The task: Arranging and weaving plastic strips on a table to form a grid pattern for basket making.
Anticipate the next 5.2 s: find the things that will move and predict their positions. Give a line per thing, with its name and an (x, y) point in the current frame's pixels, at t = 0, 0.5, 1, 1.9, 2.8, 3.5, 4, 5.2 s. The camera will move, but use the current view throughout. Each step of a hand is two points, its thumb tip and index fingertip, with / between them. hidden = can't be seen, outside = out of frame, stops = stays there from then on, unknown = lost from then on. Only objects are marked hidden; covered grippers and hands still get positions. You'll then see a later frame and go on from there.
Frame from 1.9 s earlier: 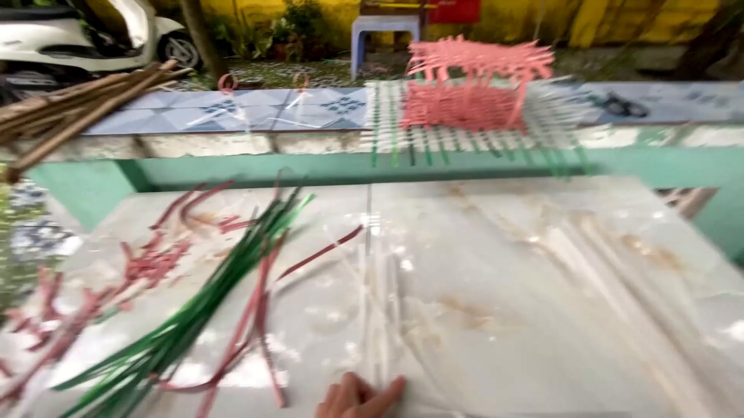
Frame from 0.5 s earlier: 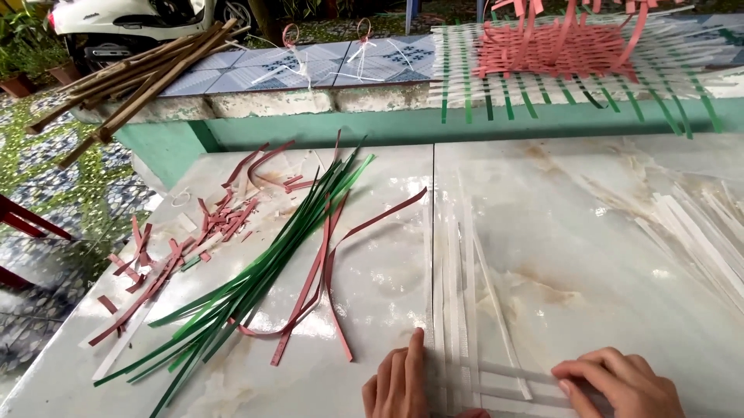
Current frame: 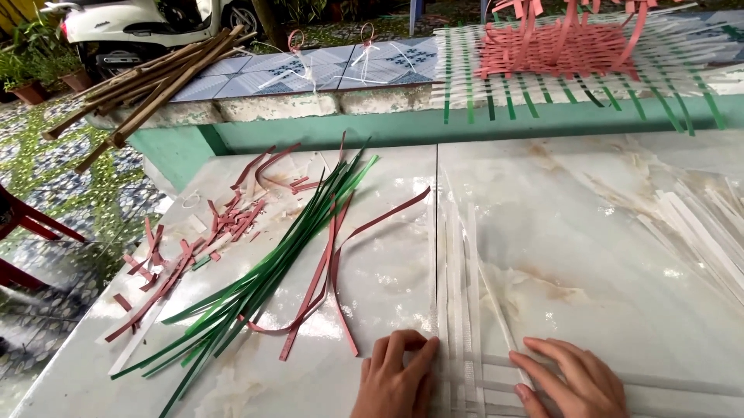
translucent white plastic strip: (487, 284) (467, 290) stops
woven grid of white plastic strips: (462, 377) (462, 377) (462, 377) (454, 390) (453, 392) (459, 395) stops
left hand: (429, 374)/(437, 342) (426, 380)/(441, 343) outside outside outside/(424, 387) outside/(428, 368) (429, 410)/(432, 400) outside/(437, 383)
right hand: (523, 376)/(516, 353) (519, 383)/(506, 357) (501, 410)/(488, 377) outside/(457, 417) outside/(474, 388) outside/(487, 372) (498, 415)/(489, 375) outside/(480, 376)

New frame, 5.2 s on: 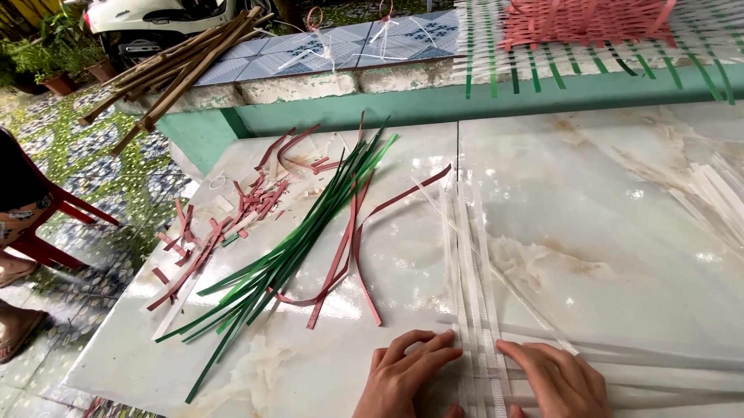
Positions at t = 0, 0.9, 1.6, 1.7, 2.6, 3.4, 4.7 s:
translucent white plastic strip: (488, 267) (488, 267) (494, 267) (500, 271) (515, 259) (526, 260) (516, 287)
left hand: (467, 411)/(459, 351) (483, 370)/(449, 313) (484, 340)/(490, 320) (483, 340)/(489, 321) (530, 377)/(494, 316) (529, 385)/(495, 316) (527, 387)/(496, 319)
right hand: (505, 398)/(502, 345) (513, 375)/(514, 326) (526, 302)/(535, 291) (524, 304)/(531, 292) (537, 349)/(527, 312) (541, 353)/(527, 308) (541, 404)/(518, 300)

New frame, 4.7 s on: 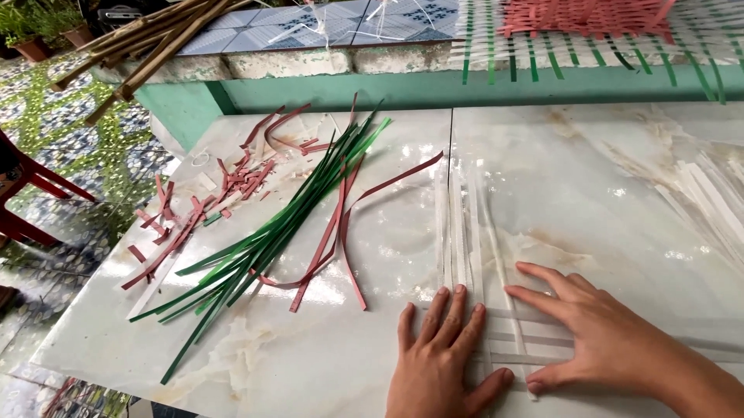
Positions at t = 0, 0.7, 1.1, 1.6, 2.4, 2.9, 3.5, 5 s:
translucent white plastic strip: (502, 276) (489, 285) (489, 290) (476, 272) stops
woven grid of white plastic strips: (467, 337) (467, 337) (467, 337) (467, 337) (467, 337) (478, 346) (470, 346) (455, 327)
left hand: (509, 375)/(481, 307) (488, 354)/(487, 309) (485, 354)/(487, 310) (484, 357)/(483, 309) (425, 332)/(424, 295) (488, 353)/(444, 293) (484, 357)/(444, 294) (487, 349)/(474, 321)
right hand: (521, 392)/(503, 290) outside/(493, 296) outside/(492, 304) (528, 385)/(549, 312) (580, 382)/(608, 350) (525, 361)/(530, 316) (505, 366)/(512, 308) outside

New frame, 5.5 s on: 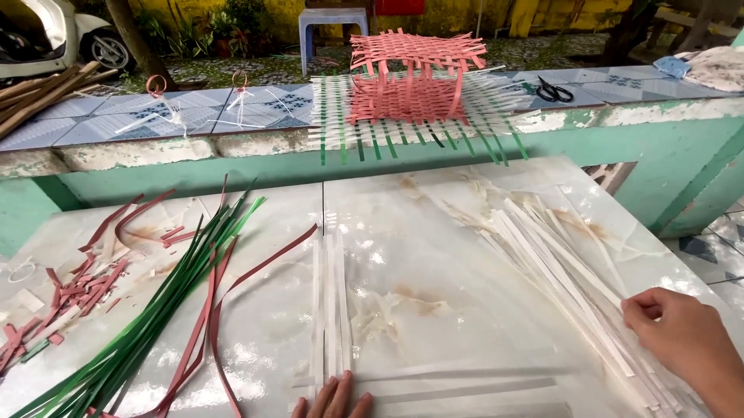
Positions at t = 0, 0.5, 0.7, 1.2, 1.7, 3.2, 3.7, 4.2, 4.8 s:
translucent white plastic strip: (587, 273) (549, 264) (529, 259) (436, 228) (436, 218) (419, 286) (414, 343) (371, 350) (362, 356)
left hand: (369, 412)/(365, 393) outside/(359, 386) outside/(339, 375) outside/(338, 373) outside/(350, 383) outside outside outside outside/(351, 400)

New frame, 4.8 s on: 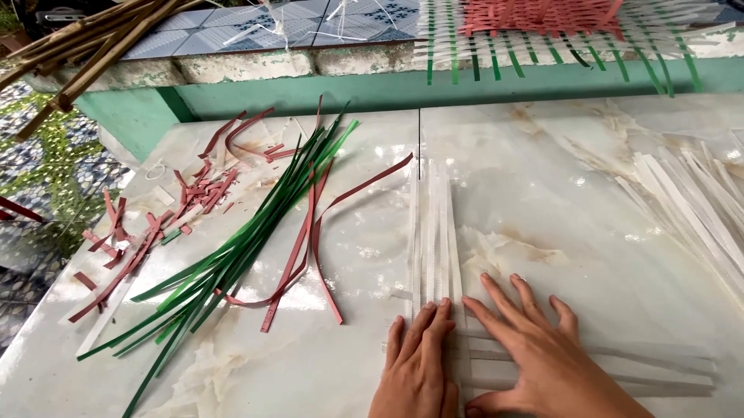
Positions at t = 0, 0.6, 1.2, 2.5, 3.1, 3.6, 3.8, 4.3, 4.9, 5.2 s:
left hand: (439, 387)/(452, 329) (433, 384)/(450, 319) (435, 355)/(419, 299) unknown
right hand: (465, 412)/(463, 299) (465, 413)/(457, 301) (504, 362)/(511, 323) (522, 362)/(516, 324) (518, 354)/(519, 320) (480, 386)/(488, 337) (483, 385)/(481, 354) (488, 377)/(477, 345) outside outside

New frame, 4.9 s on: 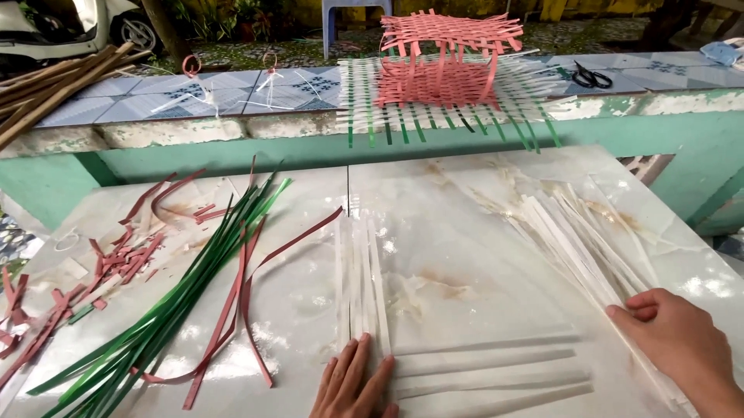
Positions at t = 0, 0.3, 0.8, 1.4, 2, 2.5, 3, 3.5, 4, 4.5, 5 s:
translucent white plastic strip: (604, 279) (610, 279) (630, 277) (488, 200) (437, 256) (432, 263) (436, 298) (424, 315) (430, 309) (448, 310) (469, 333)
left hand: (391, 400)/(390, 360) (391, 401)/(390, 361) (396, 405)/(392, 361) (394, 406)/(378, 349) (389, 405)/(385, 378) (393, 407)/(386, 378) (401, 415)/(389, 377) stops
right hand: (611, 306)/(631, 314) (625, 301)/(629, 311) (658, 333)/(650, 321) (439, 294)/(442, 291) (442, 300)/(438, 300) (434, 314)/(439, 319) (440, 319)/(444, 327) (426, 317)/(445, 331) (438, 328)/(443, 323) (468, 413)/(457, 316) outside/(435, 315)

